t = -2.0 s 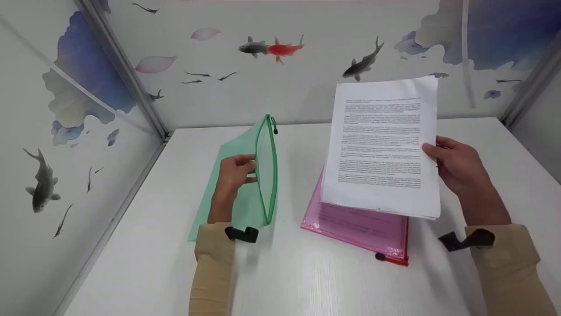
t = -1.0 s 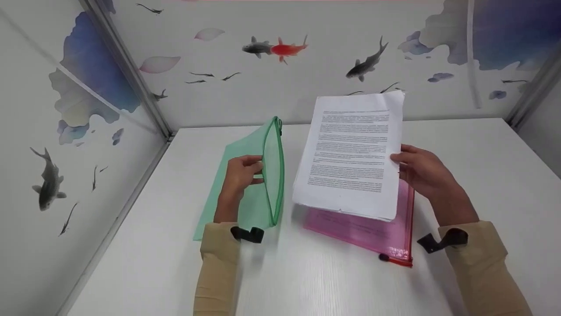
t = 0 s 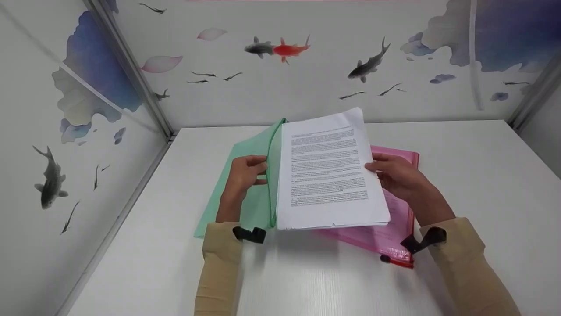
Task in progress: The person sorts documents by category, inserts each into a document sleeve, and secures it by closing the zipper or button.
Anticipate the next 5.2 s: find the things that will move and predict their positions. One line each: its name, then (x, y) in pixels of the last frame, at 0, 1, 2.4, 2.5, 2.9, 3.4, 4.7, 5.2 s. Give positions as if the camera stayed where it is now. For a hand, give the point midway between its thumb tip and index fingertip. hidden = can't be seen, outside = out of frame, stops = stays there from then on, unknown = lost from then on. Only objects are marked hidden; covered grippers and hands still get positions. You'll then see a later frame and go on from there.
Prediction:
green zipper document sleeve: (248, 182) (253, 182) (252, 182) (253, 182) (253, 183) (256, 183) (262, 187) (263, 188)
stack of printed white papers: (327, 169) (325, 168) (311, 172) (309, 172) (301, 174) (289, 176) (275, 187) (268, 189)
left hand: (272, 162) (280, 167) (277, 165) (278, 165) (279, 165) (282, 165) (287, 166) (288, 168)
right hand: (363, 161) (360, 153) (347, 164) (344, 165) (335, 166) (322, 167) (298, 171) (291, 173)

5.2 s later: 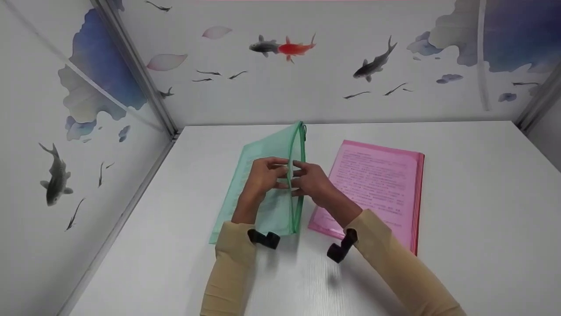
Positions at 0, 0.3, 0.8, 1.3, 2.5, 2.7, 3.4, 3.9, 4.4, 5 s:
left hand: (292, 167) (292, 167) (290, 165) (290, 164) (300, 176) (303, 182) (318, 185) (327, 155) (325, 152) (322, 152)
right hand: (295, 173) (294, 171) (301, 161) (310, 138) (311, 127) (311, 130) (317, 133) stops

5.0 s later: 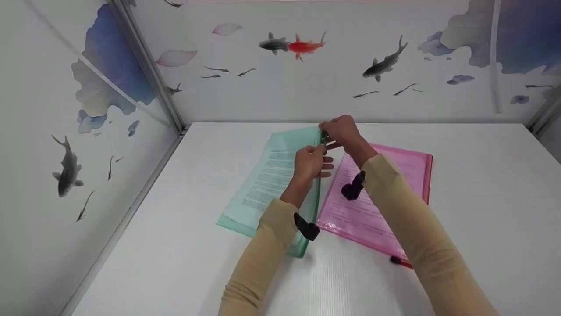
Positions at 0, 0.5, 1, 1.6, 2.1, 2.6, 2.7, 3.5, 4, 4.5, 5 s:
green zipper document sleeve: (279, 183) (279, 183) (280, 182) (283, 180) (285, 179) (287, 178) (288, 178) (294, 172) (297, 170) stops
stack of printed white papers: (280, 181) (280, 181) (281, 180) (284, 178) (285, 178) (288, 176) (289, 176) (294, 171) (298, 169) stops
left hand: (330, 151) (327, 154) (329, 161) (330, 179) (327, 188) (324, 201) (324, 203) (317, 220) (309, 230) (309, 245) (309, 263)
right hand: (325, 130) (326, 130) (327, 129) (330, 125) (333, 126) (335, 124) (336, 124) (342, 117) (347, 113) stops

